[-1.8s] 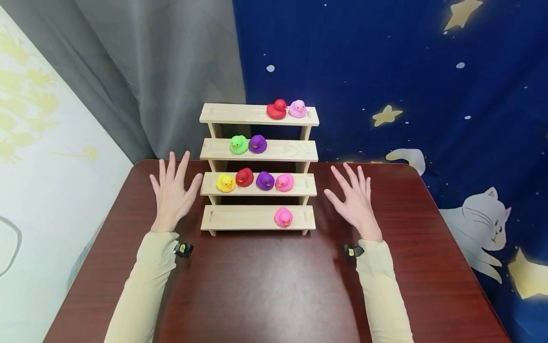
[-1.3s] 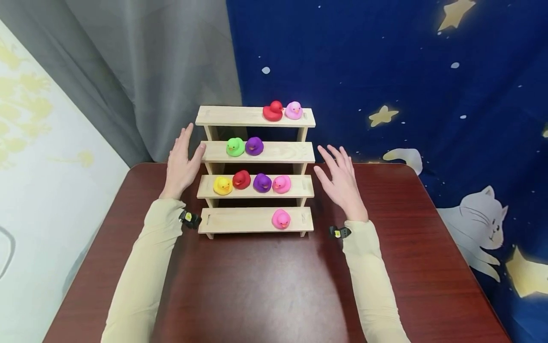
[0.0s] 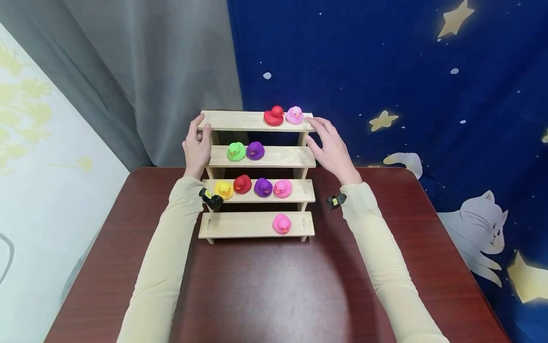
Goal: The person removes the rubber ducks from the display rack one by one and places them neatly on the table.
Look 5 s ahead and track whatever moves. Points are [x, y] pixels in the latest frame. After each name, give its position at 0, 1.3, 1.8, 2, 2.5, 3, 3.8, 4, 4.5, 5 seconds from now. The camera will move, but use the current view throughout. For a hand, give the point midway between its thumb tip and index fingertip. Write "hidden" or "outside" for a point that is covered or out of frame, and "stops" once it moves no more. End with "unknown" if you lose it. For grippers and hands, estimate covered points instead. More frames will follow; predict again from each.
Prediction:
light pink rubber duck: [295, 115] [294, 118] [308, 115] [316, 120] [337, 138] [339, 158] [330, 189] [328, 193] [326, 202] [325, 203]
right hand: [301, 127] [292, 114] [306, 112] [315, 116] [337, 135] [339, 156] [330, 189] [329, 193] [326, 201] [325, 202]

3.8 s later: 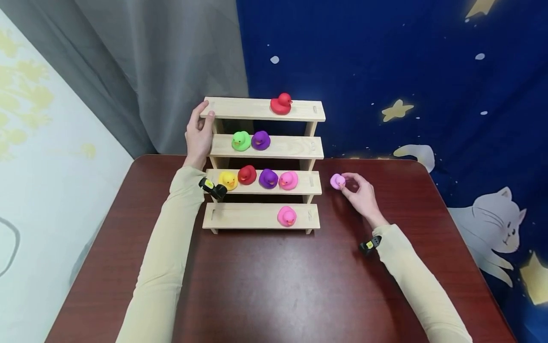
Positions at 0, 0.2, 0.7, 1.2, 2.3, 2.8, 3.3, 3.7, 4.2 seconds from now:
light pink rubber duck: [337, 182] [336, 186] [333, 194] stops
right hand: [338, 181] [336, 185] [332, 194] [331, 195] [332, 167] [325, 148] [313, 127] [304, 113] [287, 98]

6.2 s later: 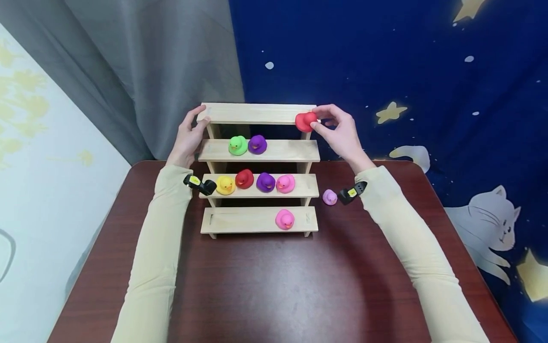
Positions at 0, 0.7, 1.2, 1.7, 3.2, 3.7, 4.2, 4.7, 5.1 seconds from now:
red rubber duck: [306, 122] [327, 130] [340, 143] [346, 161] [347, 197] stops
left hand: [202, 110] [201, 110] [201, 110] [201, 110] [201, 110] [201, 110] [186, 120] [198, 151] [207, 151]
right hand: [307, 116] [330, 124] [342, 138] [348, 158] [348, 196] [346, 198] [352, 196] stops

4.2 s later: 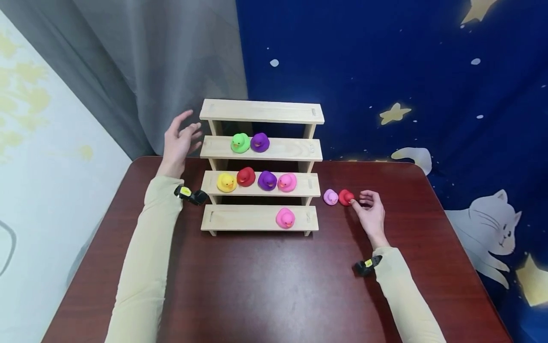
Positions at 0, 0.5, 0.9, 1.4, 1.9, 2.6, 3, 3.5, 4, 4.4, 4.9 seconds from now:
left hand: [189, 116] [200, 147] [209, 148] [212, 146] [208, 142] stops
right hand: [353, 197] [356, 197] [355, 200] [354, 205] [351, 206] [334, 186] [309, 167] [289, 153] [274, 148] [262, 142] [253, 136]

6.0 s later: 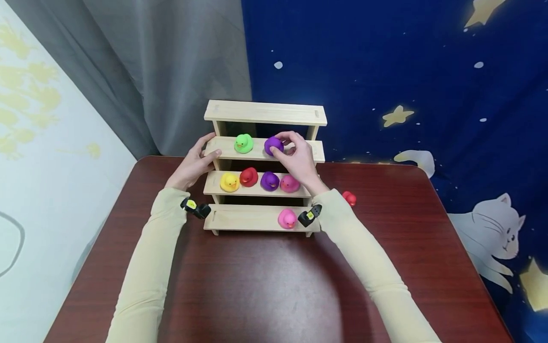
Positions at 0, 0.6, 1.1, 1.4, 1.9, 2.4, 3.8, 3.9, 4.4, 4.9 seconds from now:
purple rubber duck: [274, 147] [295, 149] [310, 154] [320, 157] [340, 161] [348, 173] [364, 200] stops
right hand: [268, 142] [292, 144] [309, 149] [319, 152] [340, 158] [349, 169] [364, 199] [365, 199] [366, 196] [362, 187]

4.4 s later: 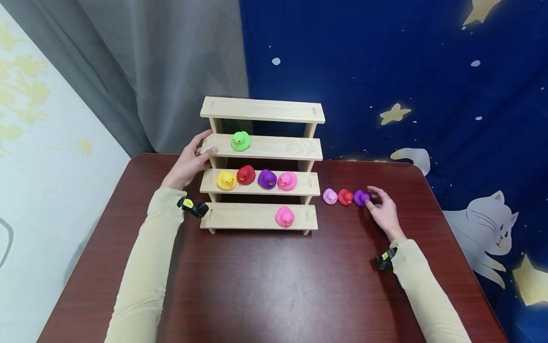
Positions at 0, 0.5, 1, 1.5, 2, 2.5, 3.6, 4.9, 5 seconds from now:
green rubber duck: [241, 141] [241, 141] [241, 141] [241, 141] [241, 141] [241, 141] [240, 141] [250, 152] [252, 153]
right hand: [363, 194] [359, 185] [346, 181] [330, 176] [308, 163] [284, 151] [235, 139] [241, 147] [244, 147]

